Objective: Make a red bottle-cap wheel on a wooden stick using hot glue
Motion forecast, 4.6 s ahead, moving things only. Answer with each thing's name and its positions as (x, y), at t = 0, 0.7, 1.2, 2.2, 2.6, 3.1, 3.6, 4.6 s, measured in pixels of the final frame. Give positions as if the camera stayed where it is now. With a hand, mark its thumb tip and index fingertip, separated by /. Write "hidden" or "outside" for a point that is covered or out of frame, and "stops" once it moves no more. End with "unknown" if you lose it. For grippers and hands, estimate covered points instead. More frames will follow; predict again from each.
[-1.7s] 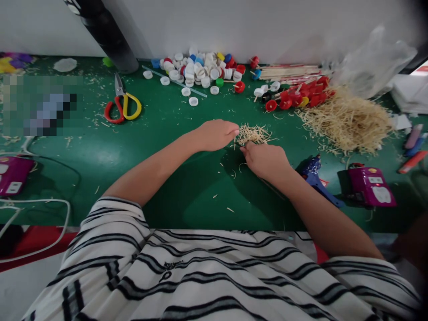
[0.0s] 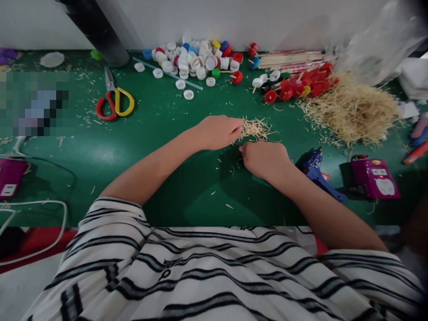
black craft knife: (241, 156) (239, 153) (243, 157) (244, 158) (242, 157) (240, 156) (247, 150) (242, 141)
right hand: (244, 149)/(248, 156) (242, 148)/(246, 155) (245, 146)/(250, 152) (246, 148)/(250, 155) (246, 151)/(248, 159) (243, 148)/(246, 154) (246, 151)/(251, 155) (241, 140)/(241, 141)

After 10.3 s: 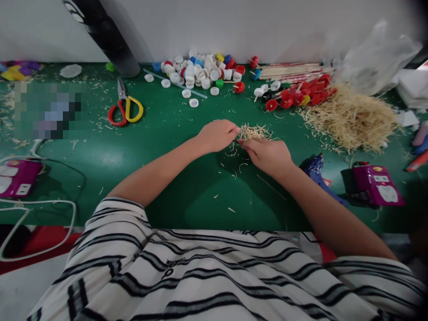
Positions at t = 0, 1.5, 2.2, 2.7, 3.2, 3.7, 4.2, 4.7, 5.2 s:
black craft knife: (243, 145) (254, 150) (251, 148) (248, 150) stops

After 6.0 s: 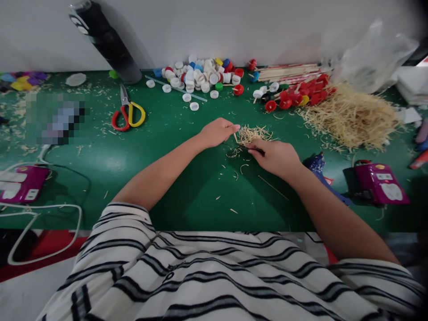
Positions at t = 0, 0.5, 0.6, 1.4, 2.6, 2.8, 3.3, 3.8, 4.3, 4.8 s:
black craft knife: (255, 150) (251, 147) (246, 147) (248, 146) (244, 146) stops
left hand: (239, 126)/(225, 136) (240, 134)/(225, 142) (240, 135)/(225, 141) (241, 131)/(226, 138) (236, 131)/(225, 138) stops
right hand: (252, 150)/(249, 148) (247, 148)/(247, 146) (246, 148)/(246, 148) (248, 147)/(247, 141) (246, 146)/(241, 146) (248, 150)/(242, 147) (248, 148)/(242, 147) (249, 148)/(243, 147) (247, 148)/(243, 148) (245, 146)/(242, 147)

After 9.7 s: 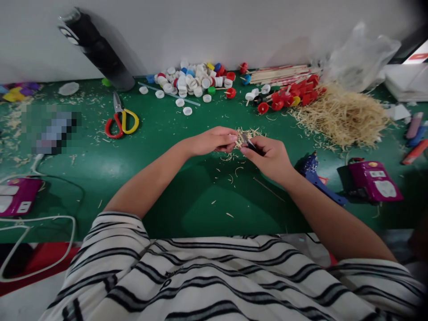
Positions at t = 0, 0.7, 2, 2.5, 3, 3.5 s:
short wooden stick: (237, 143) (241, 138) (242, 140) (236, 127) (221, 104) (210, 95)
black craft knife: (252, 145) (261, 143) (260, 144) (250, 143) (213, 224) (226, 145)
left hand: (246, 139)/(230, 148) (241, 136)/(226, 141) (239, 138)/(230, 135) (232, 124)/(223, 121) (215, 95)/(204, 102) (201, 90)/(193, 94)
right hand: (242, 150)/(243, 153) (249, 145)/(252, 149) (248, 146)/(250, 148) (247, 152)/(248, 145) (220, 225)/(220, 227) (230, 149)/(229, 151)

